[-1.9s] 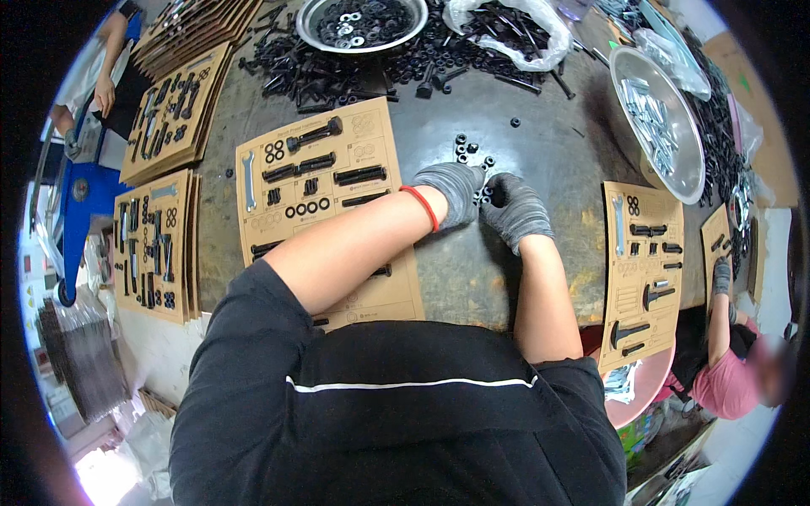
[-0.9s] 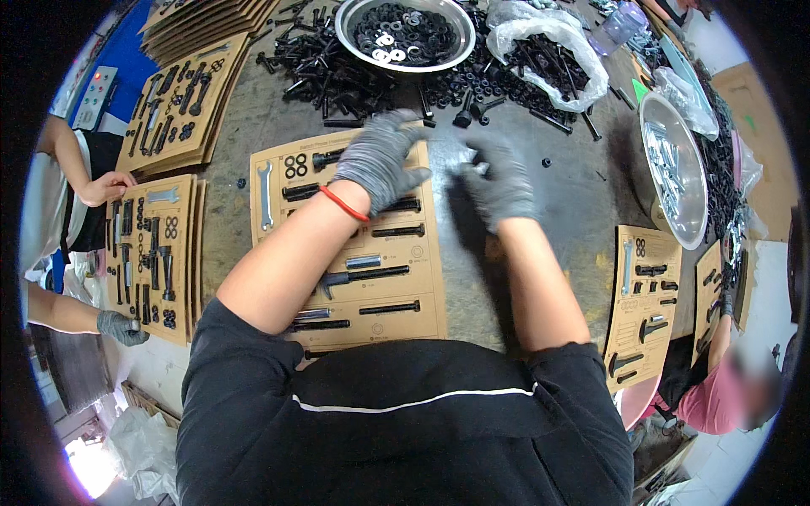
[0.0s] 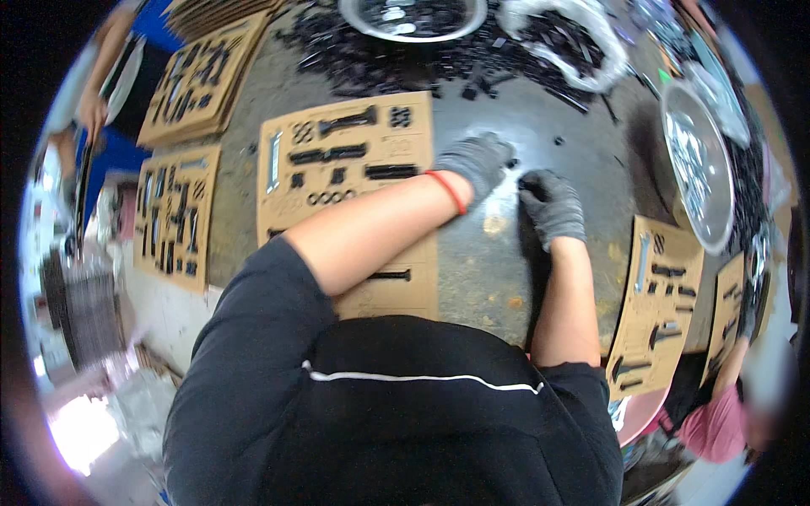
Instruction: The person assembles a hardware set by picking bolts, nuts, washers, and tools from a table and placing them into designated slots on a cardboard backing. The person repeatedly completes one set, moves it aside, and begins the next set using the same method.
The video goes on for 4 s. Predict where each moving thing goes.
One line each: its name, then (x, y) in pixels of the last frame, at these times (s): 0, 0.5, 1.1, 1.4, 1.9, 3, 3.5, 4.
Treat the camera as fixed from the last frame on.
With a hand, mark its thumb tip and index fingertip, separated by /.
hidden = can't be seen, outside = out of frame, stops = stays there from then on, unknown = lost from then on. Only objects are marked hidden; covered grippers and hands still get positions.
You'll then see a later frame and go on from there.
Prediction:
bunch of four black nuts: (506, 158) (345, 153) (290, 201) stops
pair of black nuts: hidden (513, 164) (513, 164) (513, 164) (524, 161) (408, 146) stops
left hand: (502, 171)/(507, 156) (349, 172)/(352, 153) (292, 205)/(291, 191) (277, 206)/(270, 183) (266, 183)/(259, 167) stops
right hand: (524, 194)/(525, 179) (536, 184)/(540, 176) (314, 194)/(308, 189) (356, 181)/(357, 163) (540, 165)/(549, 164) (432, 148)/(431, 128) (503, 107)/(514, 93) (520, 88)/(520, 75)

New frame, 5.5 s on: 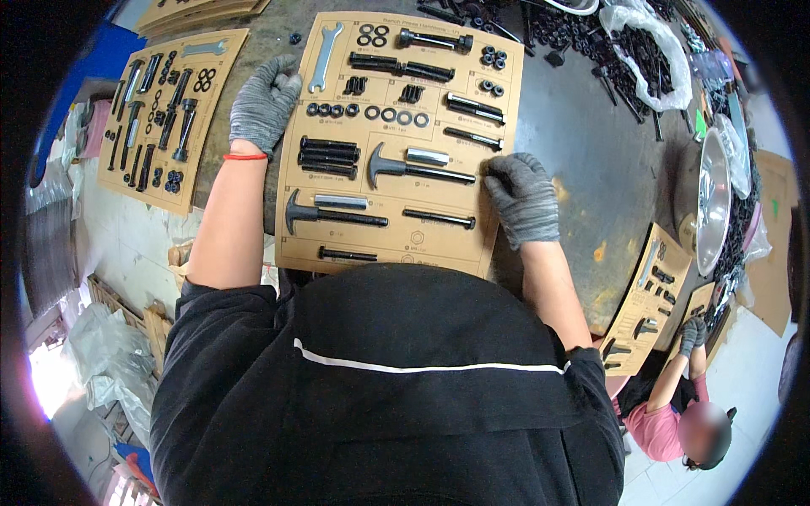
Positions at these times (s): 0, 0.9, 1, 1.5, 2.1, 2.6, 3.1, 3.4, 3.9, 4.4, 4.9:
cardboard hardware backing sheet: (399, 135) (399, 135) (399, 135) (399, 135) (405, 142) (405, 138) (399, 131) (373, 119) (208, 120) (154, 122) (152, 120)
black hex nut: (489, 170) (467, 170) stops
black hex nut: hidden hidden (426, 254) (406, 267) stops
left hand: (299, 82)/(294, 64) (300, 75)/(301, 60) (293, 77)/(294, 60) (294, 83)/(296, 68) (307, 81)/(300, 64) (316, 165)/(288, 129) (291, 119)/(313, 113) (243, 133)/(265, 115) (124, 217)/(131, 185) (110, 216)/(113, 186) (106, 208)/(113, 182)
right hand: (492, 178)/(493, 164) (425, 247)/(431, 232) (430, 256)/(437, 242) (499, 156)/(508, 139) (529, 88)/(534, 80) (507, 180)/(521, 153) (517, 167)/(526, 145) (527, 135)/(533, 111) (336, 13)/outside (190, 21)/(190, 14) (183, 27)/(181, 24)

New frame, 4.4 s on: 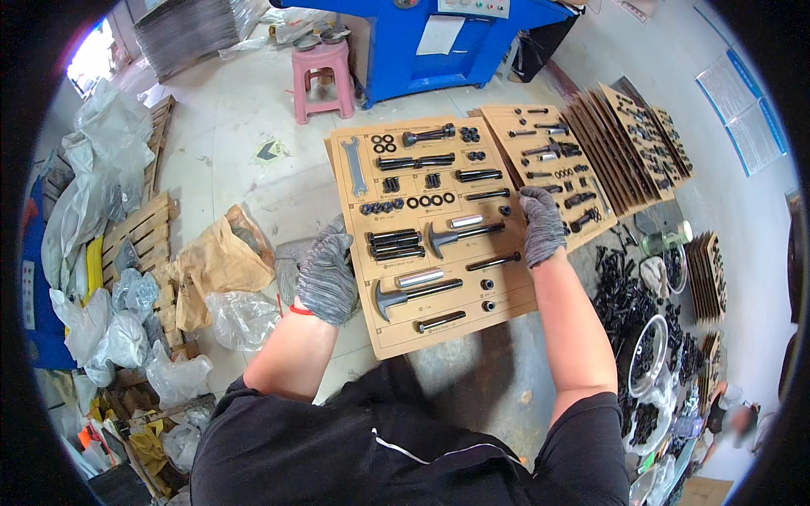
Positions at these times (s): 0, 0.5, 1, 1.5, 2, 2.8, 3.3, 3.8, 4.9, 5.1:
cardboard hardware backing sheet: (433, 221) (420, 201) (432, 214) stops
cardboard hardware backing sheet: outside outside outside outside outside outside outside (521, 455) (529, 431) (529, 431)
black bolt with large head: hidden hidden hidden hidden hidden hidden hidden hidden (592, 395) (573, 397)
left hand: (349, 234)/(365, 208) (345, 213)/(362, 198) (365, 269)/(351, 228) (485, 444)/(506, 429) outside outside (480, 505)/(491, 502) (443, 489)/(433, 481) (546, 341)/(543, 334) (546, 343)/(544, 337)
right hand: (520, 199)/(521, 189) (497, 171)/(497, 164) (549, 322)/(553, 308) outside/(556, 502) outside outside outside (437, 496)/(430, 484) (595, 406)/(600, 398) (572, 403)/(578, 396)

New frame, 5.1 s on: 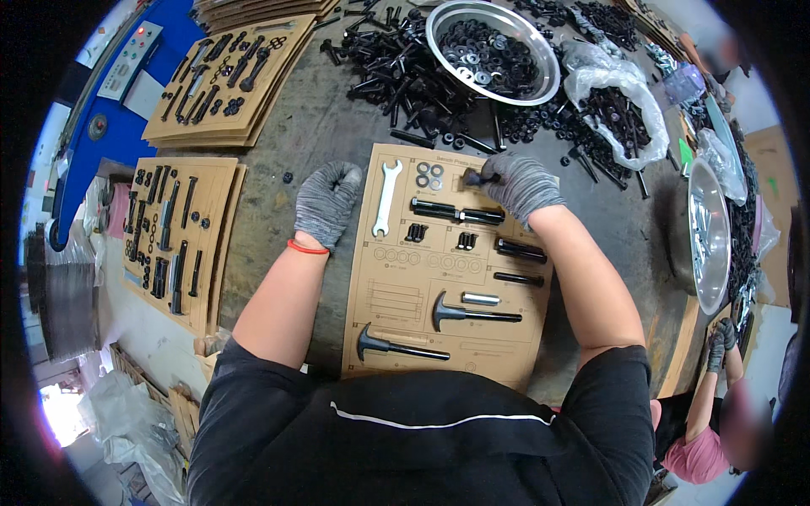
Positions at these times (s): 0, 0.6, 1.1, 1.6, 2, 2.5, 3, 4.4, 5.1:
black bolt with large head: hidden (580, 146) (511, 179) (495, 182) stops
bunch of black washers: hidden hidden hidden hidden hidden (510, 74) (512, 74) (454, 269) (468, 266)
left hand: (357, 177)/(355, 173) (449, 172)/(449, 149) (456, 187)/(451, 170) (453, 190)/(449, 170) (406, 200)/(397, 152) (363, 170)/(356, 151) (362, 171)/(358, 153) (420, 286)/(431, 263) (434, 298)/(445, 267)
right hand: (491, 186)/(489, 172) (573, 154)/(585, 145) (529, 187)/(530, 176) (516, 196)/(515, 177) (539, 167)/(544, 146) (506, 75)/(506, 70) (504, 54)/(499, 53) (465, 272)/(460, 258) (461, 305)/(469, 275)

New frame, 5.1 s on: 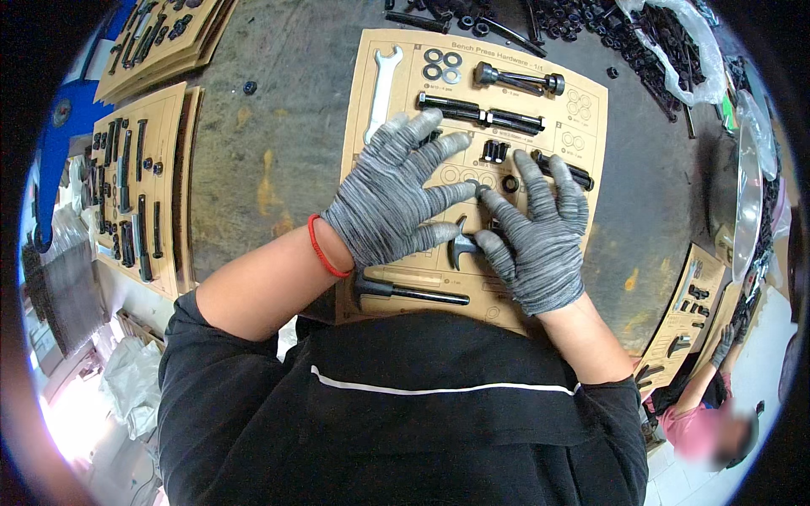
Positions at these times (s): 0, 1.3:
bunch of black washers: (495, 187) (468, 180)
right hand: (484, 237)/(495, 199) outside

